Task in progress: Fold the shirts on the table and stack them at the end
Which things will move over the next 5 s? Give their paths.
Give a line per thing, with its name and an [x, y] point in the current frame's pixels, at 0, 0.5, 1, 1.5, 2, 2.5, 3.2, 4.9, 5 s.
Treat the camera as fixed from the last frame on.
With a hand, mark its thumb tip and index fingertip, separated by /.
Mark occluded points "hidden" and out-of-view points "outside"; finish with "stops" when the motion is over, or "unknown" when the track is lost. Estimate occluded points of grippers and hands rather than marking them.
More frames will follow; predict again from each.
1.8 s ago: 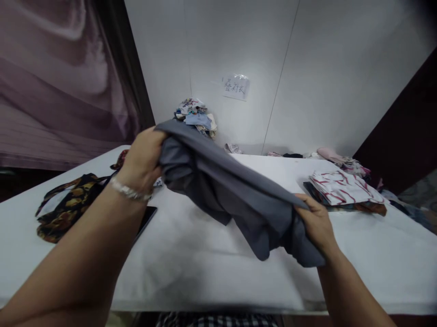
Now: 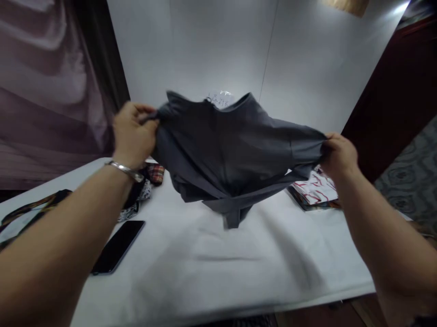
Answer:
gray long-sleeved shirt: [229, 154] [222, 202] [235, 224] [234, 212] [236, 216] [229, 222] [229, 222] [224, 207] [225, 208]
left hand: [157, 119]/[156, 112] [198, 86]/[189, 85] [236, 177]/[237, 176] [265, 257]/[257, 244] [229, 259]/[233, 260] [226, 294]/[234, 271] [223, 275]/[230, 270] [202, 252]/[202, 240] [204, 251]/[204, 245]
right hand: [320, 144]/[322, 139] [316, 155]/[315, 150] [292, 197]/[292, 195] [301, 223]/[300, 208] [326, 216]/[318, 205] [336, 206]/[334, 198] unknown

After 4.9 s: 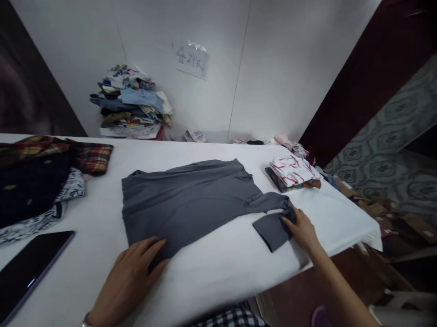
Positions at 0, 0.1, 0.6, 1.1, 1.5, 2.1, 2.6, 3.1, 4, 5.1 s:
gray long-sleeved shirt: [195, 200] [196, 201] [192, 217] [184, 206] [186, 201] [194, 212] [195, 213] [195, 213] [206, 203] [188, 216]
left hand: [165, 261]/[166, 244] [167, 260]/[169, 250] [140, 300]/[149, 291] [134, 234]/[139, 229] [128, 220]/[127, 217] [123, 249]/[125, 227] [117, 256]/[122, 236] [182, 187]/[184, 181] [207, 121]/[206, 119] [141, 203]/[141, 199]
right hand: [284, 218]/[288, 208] [288, 220]/[288, 216] [365, 229]/[365, 222] [287, 129]/[286, 131] [243, 172]/[245, 168] [256, 196]/[259, 198] [260, 201]/[259, 199] [245, 208]/[240, 208] [245, 207]/[241, 208] [237, 185]/[232, 183]

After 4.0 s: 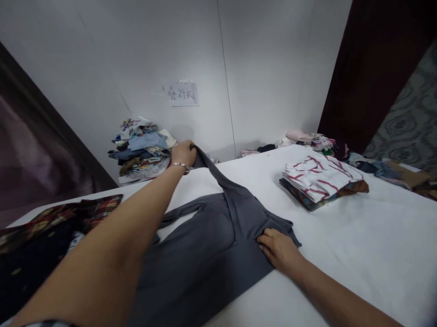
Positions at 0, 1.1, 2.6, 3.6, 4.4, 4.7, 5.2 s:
gray long-sleeved shirt: [208, 253] [185, 280] [195, 273] [194, 298] [184, 302] outside [188, 299]
left hand: [194, 149]/[194, 147] [102, 294]/[112, 280] outside [129, 247]/[130, 240] [92, 214]/[100, 202] [122, 196]/[134, 175] [152, 257]/[152, 239]
right hand: [262, 245]/[258, 247] [246, 214]/[240, 211] [284, 268]/[268, 257] [214, 205]/[213, 204] [224, 197]/[218, 193] [145, 207]/[146, 195] [191, 127]/[190, 125]

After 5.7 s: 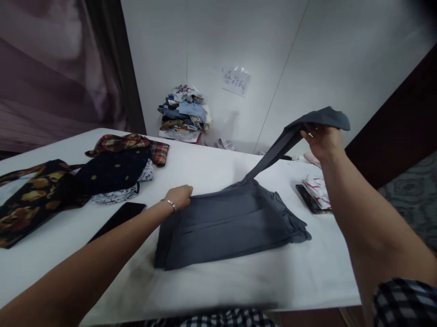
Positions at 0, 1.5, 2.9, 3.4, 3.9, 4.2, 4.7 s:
gray long-sleeved shirt: [229, 223] [229, 233] [227, 230] [221, 231] [225, 229] [226, 230] [239, 228]
left hand: [187, 198]/[190, 197] [204, 208]/[206, 210] [178, 224]/[177, 219] [178, 223]/[167, 213] [178, 222]/[172, 224] [180, 221]/[171, 217] [182, 211]/[179, 217]
right hand: [320, 120]/[318, 118] [303, 161]/[284, 154] [275, 198]/[270, 194] [264, 190]/[266, 192] [275, 192]/[275, 193] [261, 203]/[260, 195] [248, 225]/[245, 213]

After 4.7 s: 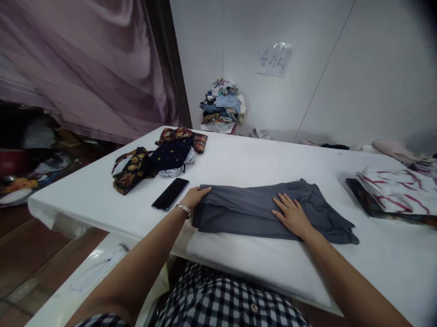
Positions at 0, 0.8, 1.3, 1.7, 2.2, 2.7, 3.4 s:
gray long-sleeved shirt: [263, 211] [269, 210] [291, 211] [291, 209] [274, 210] [297, 213] [286, 210]
left hand: [212, 187]/[210, 192] [226, 186]/[217, 173] [250, 190]/[240, 178] [251, 198]/[242, 187] [258, 183]/[248, 169] [286, 208]/[283, 194] [272, 211]/[268, 197]
right hand: [273, 210]/[272, 199] [276, 212]/[271, 201] [308, 196]/[301, 192] [273, 216]/[267, 208] [291, 199]/[283, 191] [315, 202]/[312, 193] [304, 206]/[308, 209]

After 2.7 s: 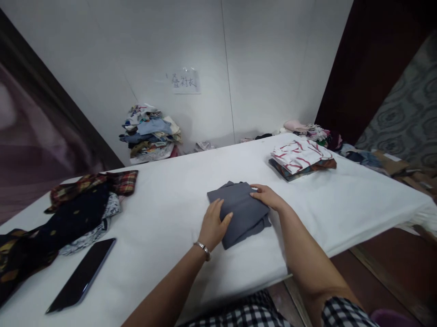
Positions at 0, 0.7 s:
left hand: [228, 212]/[223, 201] [219, 222]/[214, 209]
right hand: [250, 193]/[247, 186] [243, 201]/[250, 201]

